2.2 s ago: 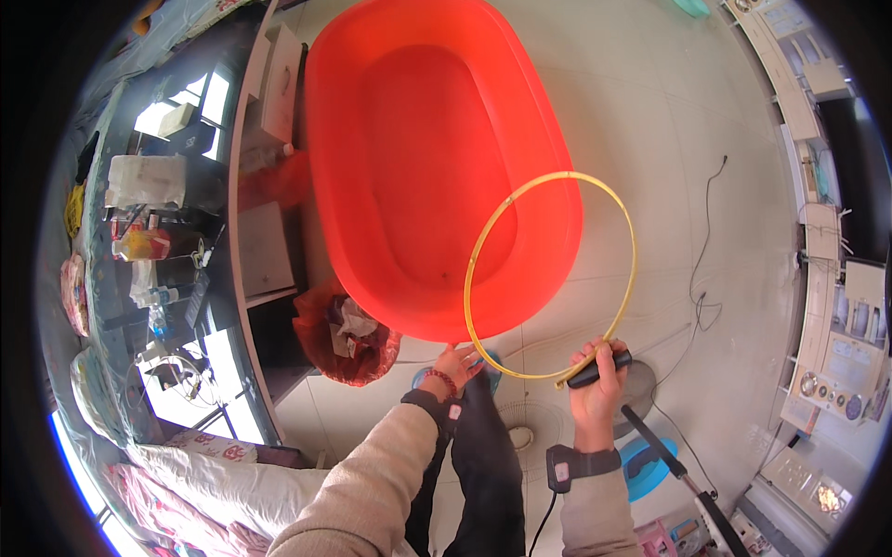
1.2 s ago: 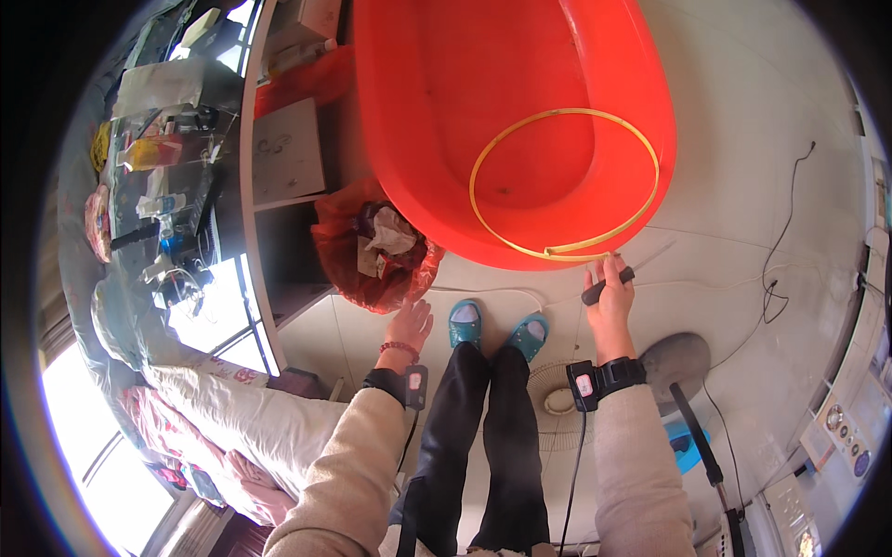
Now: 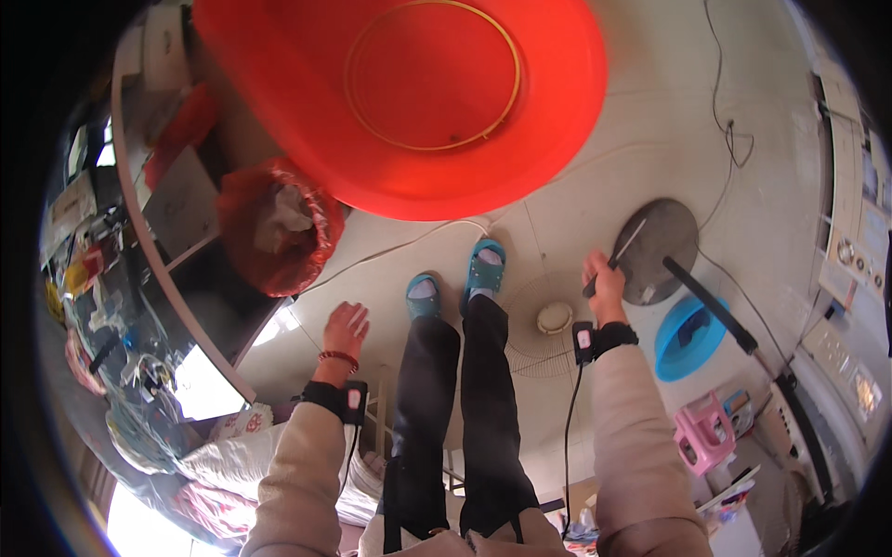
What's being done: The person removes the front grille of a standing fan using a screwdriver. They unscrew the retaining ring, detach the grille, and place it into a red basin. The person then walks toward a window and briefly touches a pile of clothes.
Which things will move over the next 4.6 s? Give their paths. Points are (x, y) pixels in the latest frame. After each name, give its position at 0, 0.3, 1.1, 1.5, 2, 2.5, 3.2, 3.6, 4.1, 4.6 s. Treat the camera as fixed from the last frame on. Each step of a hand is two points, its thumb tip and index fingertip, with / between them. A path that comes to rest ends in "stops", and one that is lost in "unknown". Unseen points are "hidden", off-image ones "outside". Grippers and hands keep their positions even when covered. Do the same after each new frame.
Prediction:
black-handled screwdriver: (610, 265) (556, 315) (591, 356) (638, 381) (476, 179) (521, 359) (605, 494) (627, 491) (642, 489) (654, 494)
round wire fan grille: (553, 319) (559, 315) (606, 344) (633, 255) (464, 135) (432, 72) stops
left hand: (341, 309)/(344, 301) (416, 342)/(413, 331) (416, 410)/(414, 391) (428, 418)/(428, 396) (390, 411)/(387, 391) (388, 420)/(396, 400) outside/(767, 521) unknown
right hand: (592, 252)/(591, 251) (543, 320)/(545, 325) (582, 366)/(585, 366) (643, 390)/(647, 382) (501, 196)/(501, 192) (530, 375)/(533, 365) (590, 506)/(586, 496) (615, 505)/(610, 491) (635, 497)/(629, 492) (647, 503)/(640, 496)

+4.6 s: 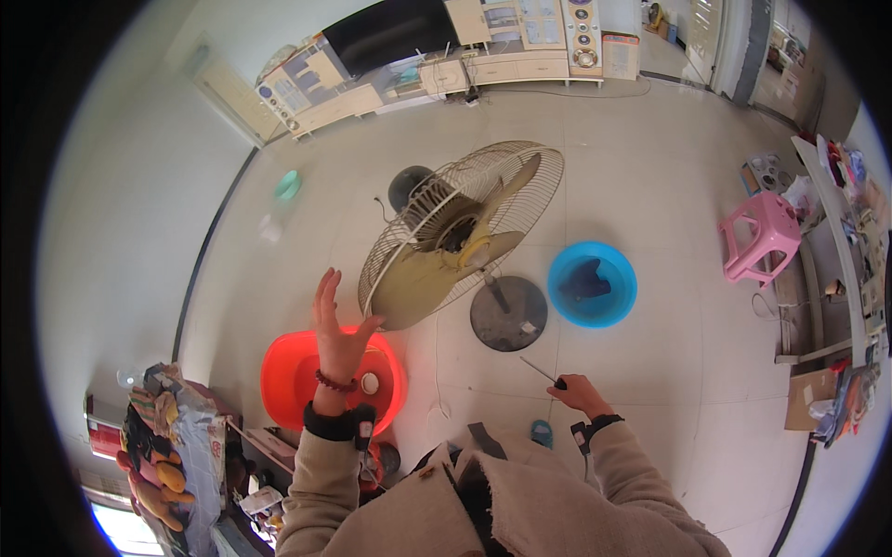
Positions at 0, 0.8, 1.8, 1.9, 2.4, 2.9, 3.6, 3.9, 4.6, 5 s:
black-handled screwdriver: (552, 379) (497, 369) (400, 423) (394, 426) (360, 425) (335, 414) (287, 339) (282, 261) (232, 213) (212, 228)
left hand: (376, 320)/(338, 274) (350, 327)/(334, 301) (369, 426)/(377, 422) (357, 432)/(364, 428) (326, 424)/(332, 423) (307, 417)/(310, 413) (268, 353)/(271, 351) (264, 279)/(267, 278) (208, 263)/(209, 265) (195, 271)/(197, 270)
right hand: (548, 389)/(561, 391) (492, 383)/(500, 381) (410, 432)/(400, 425) (404, 436)/(395, 431) (363, 432)/(365, 435) (340, 418)/(343, 423) (289, 335)/(293, 341) (283, 258)/(286, 264) (233, 214)/(235, 216) (212, 230)/(216, 229)

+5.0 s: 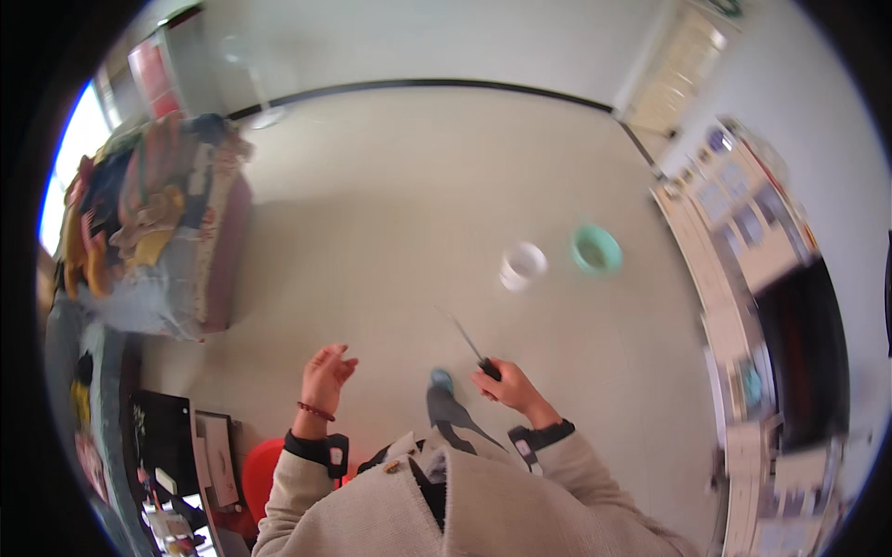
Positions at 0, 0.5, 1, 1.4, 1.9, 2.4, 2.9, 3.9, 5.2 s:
black-handled screwdriver: (479, 358) (364, 184) (344, 105) (298, 80) (274, 71) (249, 72) (220, 82) (153, 122) (113, 166)
left hand: (334, 349)/(340, 346) (271, 230)/(270, 228) (270, 115)/(275, 117) (277, 78)/(280, 83) (258, 73)/(260, 76) (235, 76)/(236, 79) (210, 86)/(211, 89) (146, 129)/(147, 130) (107, 172)/(108, 174)
right hand: (474, 374)/(481, 382) (363, 193)/(372, 201) (338, 111)/(342, 116) (300, 85)/(308, 87) (276, 74)/(281, 75) (251, 72)/(255, 73) (222, 82)/(225, 82) (156, 121)/(158, 121) (114, 163)/(115, 163)

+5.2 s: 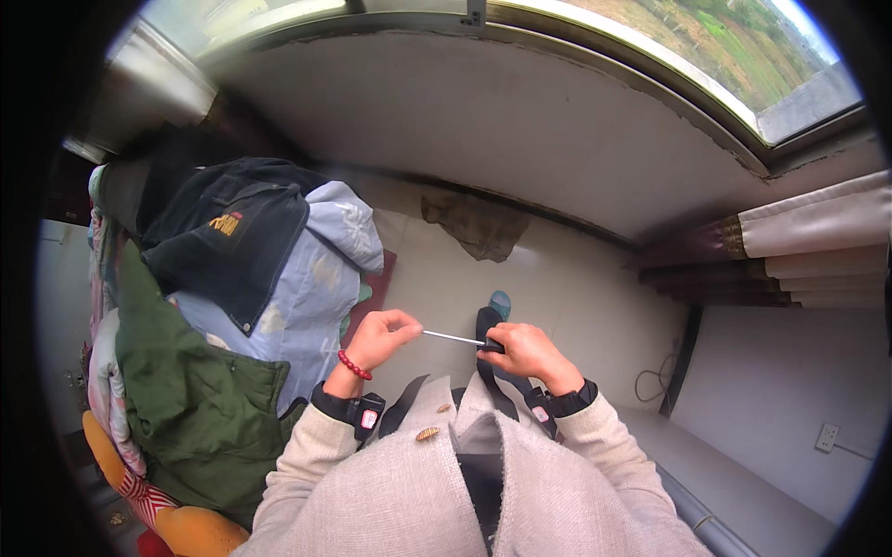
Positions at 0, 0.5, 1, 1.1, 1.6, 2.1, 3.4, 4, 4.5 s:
black-handled screwdriver: (474, 343) (501, 267) (490, 231) (482, 231) (491, 222) (473, 206) (432, 205) (187, 296) (220, 312)
dark denim jacket with yellow logo: (230, 237) (230, 237) (230, 237) (230, 237) (230, 237) (205, 219) (197, 257) stops
green jacket: (195, 404) (195, 404) (195, 404) (195, 404) (195, 404) (195, 404) (195, 404) (198, 410) (195, 386)
left hand: (418, 331)/(418, 332) (446, 257)/(445, 261) (432, 217)/(433, 222) (424, 218)/(424, 224) (347, 212)/(334, 200) (256, 223)/(235, 226) (170, 348)/(164, 342) (189, 349)/(178, 346) (125, 336)/(118, 325)
right hand: (484, 357)/(497, 348) (509, 279)/(520, 272) (495, 248)/(510, 241) (490, 247)/(504, 239) (495, 238)/(516, 230) (482, 220)/(500, 210) (437, 223)/(457, 212) (187, 316)/(189, 314) (211, 325)/(219, 339)

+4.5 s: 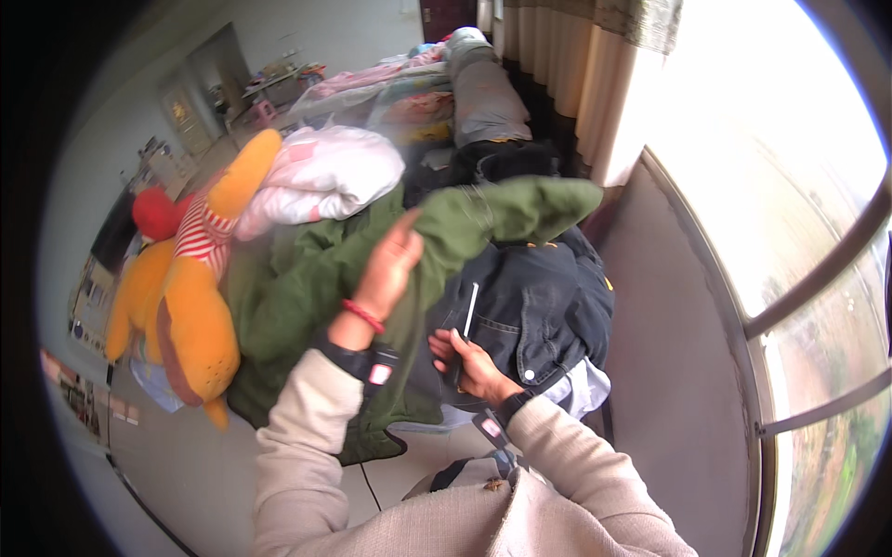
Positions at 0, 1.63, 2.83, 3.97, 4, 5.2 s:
black-handled screwdriver: (466, 334) (799, 410) (650, 526) outside outside (185, 445)
green jacket: (362, 292) (446, 267) stops
left hand: (415, 242)/(418, 219) (557, 323)/(570, 288) (557, 463)/(567, 459) (427, 522)/(442, 526) (424, 522)/(438, 527) (173, 417)/(174, 415)
right hand: (451, 332)/(435, 335) (788, 406)/(791, 405) (624, 532)/(616, 527) outside outside (182, 457)/(190, 460)

